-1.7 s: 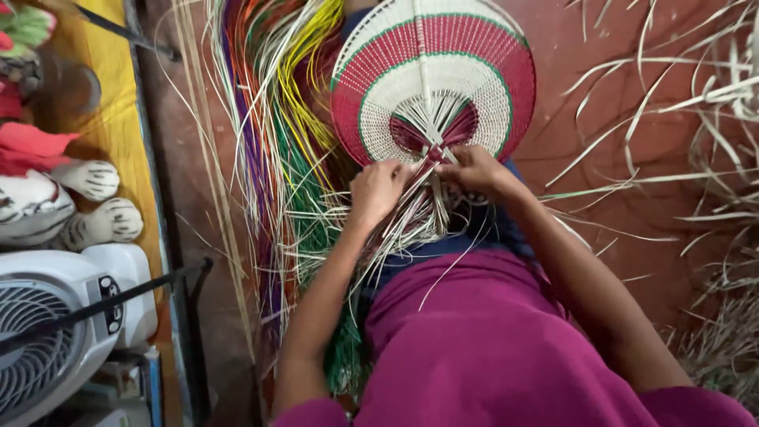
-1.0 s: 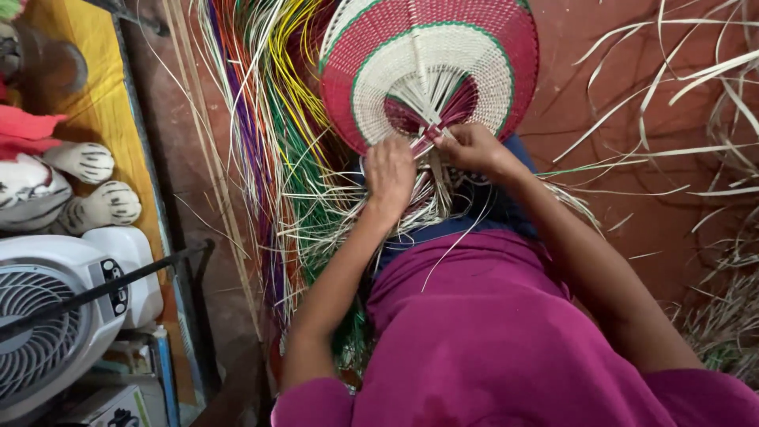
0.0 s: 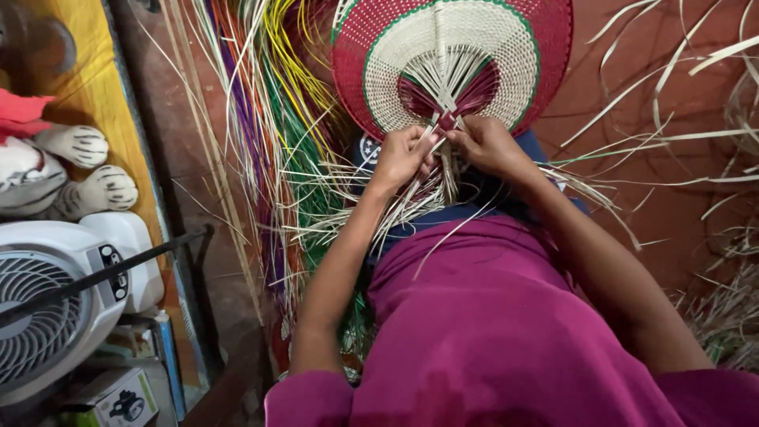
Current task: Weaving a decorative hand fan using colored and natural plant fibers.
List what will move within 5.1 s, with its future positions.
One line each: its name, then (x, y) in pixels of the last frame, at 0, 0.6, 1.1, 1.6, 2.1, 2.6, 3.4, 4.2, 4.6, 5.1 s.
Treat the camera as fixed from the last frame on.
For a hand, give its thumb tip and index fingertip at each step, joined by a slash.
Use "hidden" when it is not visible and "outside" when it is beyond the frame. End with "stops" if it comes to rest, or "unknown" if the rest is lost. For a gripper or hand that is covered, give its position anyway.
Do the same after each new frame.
round red and cream woven hand fan: (447, 55) (437, 51) (440, 51) (440, 55) (427, 59) (425, 57) (422, 55) (429, 55) (415, 61) (406, 10)
left hand: (434, 139)/(434, 140) (439, 146)/(436, 145) (438, 146)/(437, 146) (439, 147)/(437, 146) (435, 147)/(433, 148) (432, 139)/(430, 151) (435, 131)/(435, 141) (439, 133)/(438, 143) (436, 129)/(434, 147) (422, 74)/(421, 105)
right hand: (449, 135)/(467, 143) (448, 139)/(460, 141) (454, 137)/(461, 143) (462, 144)/(470, 147) (445, 151)/(445, 147) (451, 160)/(459, 156) (446, 131)/(444, 123) (453, 143)/(461, 135) (416, 97)/(388, 104) (450, 74)/(457, 59)

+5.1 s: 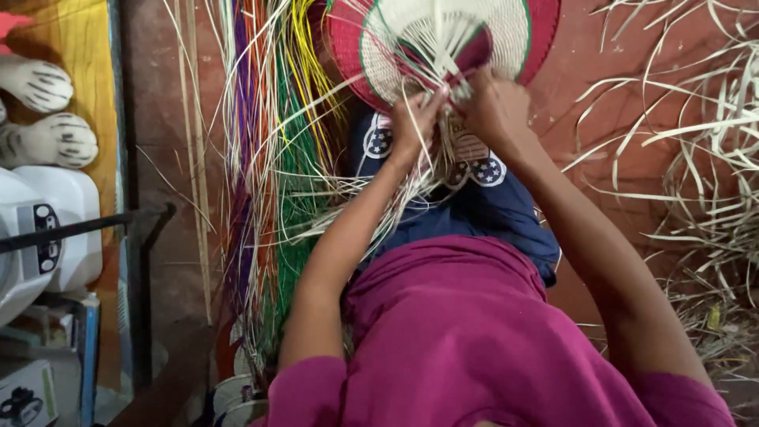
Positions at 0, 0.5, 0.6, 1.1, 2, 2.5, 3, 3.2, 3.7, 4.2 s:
round red and cream woven hand fan: (441, 30) (447, 36) (442, 38) (443, 40) (445, 47) (442, 44) (452, 50) (451, 47) (450, 39) (455, 24)
left hand: (446, 91)/(437, 119) (449, 92)/(435, 106) (446, 90)/(441, 116) (450, 99)/(441, 116) (452, 103)/(451, 109) (442, 115)/(444, 108) (448, 118)/(437, 105) (448, 117)/(431, 100) (453, 111)/(448, 110) (453, 115)/(449, 115)
right hand: (466, 97)/(475, 86) (495, 132)/(496, 133) (501, 125)/(505, 135) (460, 104)/(465, 92) (415, 158)/(410, 166) (442, 68)/(479, 86) (462, 112)/(466, 115) (466, 118)/(477, 126) (470, 132)/(482, 131) (544, 166)/(559, 150)

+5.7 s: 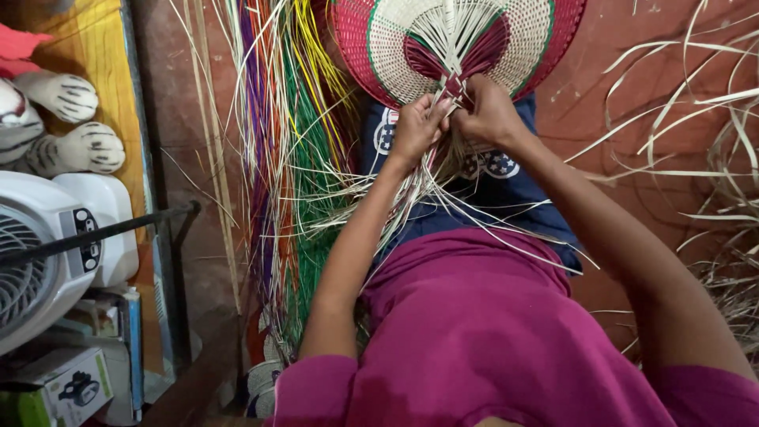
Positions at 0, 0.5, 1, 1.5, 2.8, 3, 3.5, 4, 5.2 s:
round red and cream woven hand fan: (453, 26) (451, 30) (442, 26) (440, 28) (441, 26) (442, 30) (447, 26) (458, 26) (452, 44)
left hand: (450, 102)/(446, 113) (446, 102)/(447, 109) (429, 99)/(427, 110) (417, 120)/(418, 127) (445, 132)/(450, 136) (456, 147)/(453, 147) (407, 124)/(420, 110) (446, 94)/(447, 95) (439, 143)/(434, 139)
right hand: (461, 110)/(465, 104) (456, 97)/(468, 112) (442, 107)/(457, 101) (443, 79)/(459, 97) (437, 89)/(444, 99) (442, 110)/(452, 102) (451, 105)/(452, 106) (459, 112)/(464, 114) (466, 146)/(456, 142)

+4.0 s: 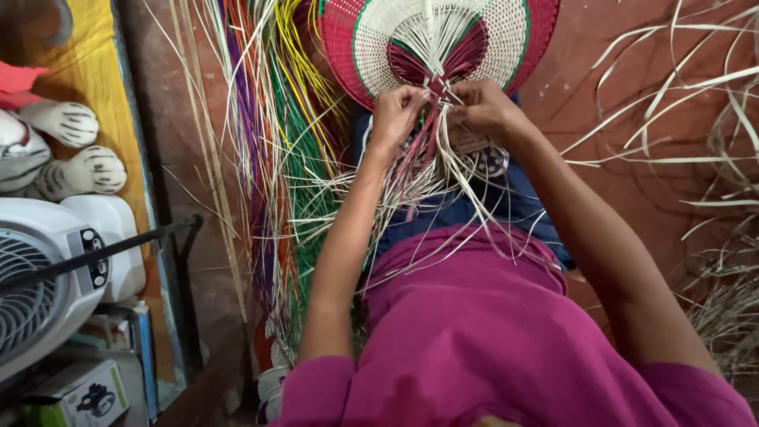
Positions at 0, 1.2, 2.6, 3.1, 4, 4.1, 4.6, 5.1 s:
round red and cream woven hand fan: (436, 28) (431, 46) (448, 55) (442, 60) (450, 69) (453, 67) (441, 70) (446, 44)
left hand: (431, 96)/(432, 97) (427, 144)/(422, 141) (451, 154)/(447, 168) (438, 167)/(433, 140) (435, 166)/(429, 163) (439, 154)/(439, 161) (433, 167)/(431, 166) (447, 133)/(443, 135)
right hand: (444, 113)/(448, 115) (452, 146)/(442, 143) (445, 166)/(433, 155) (459, 167)/(457, 146) (469, 168)/(456, 150) (468, 167)/(456, 148) (464, 172)/(453, 156) (469, 149)/(460, 124)

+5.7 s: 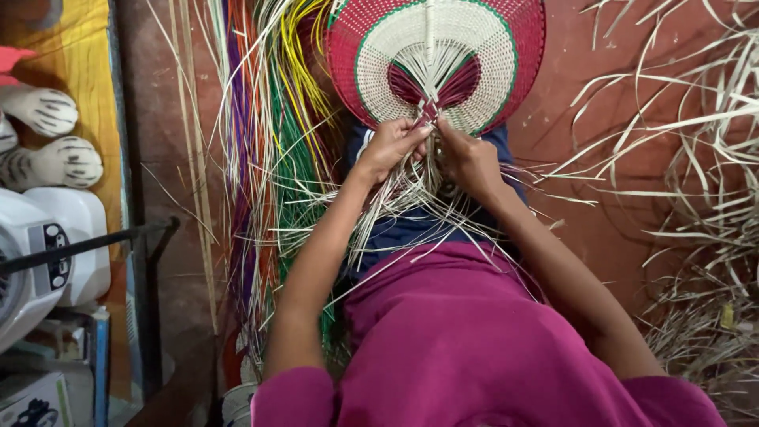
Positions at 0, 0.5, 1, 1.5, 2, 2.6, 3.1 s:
round red and cream woven hand fan: (433, 47) (429, 58) (420, 61) (425, 59) (420, 63) (424, 62) (411, 68)
left hand: (427, 130)/(423, 130) (424, 133)/(421, 129) (421, 138)/(420, 136) (422, 136)/(422, 137) (418, 138)/(415, 142) (421, 137)/(418, 145) (416, 136)/(415, 152)
right hand: (442, 145)/(435, 124) (512, 204)/(498, 180) (433, 152)/(428, 143) (428, 153)/(433, 138) (425, 155)/(434, 140) (431, 160)/(440, 160) (414, 89)/(389, 103)

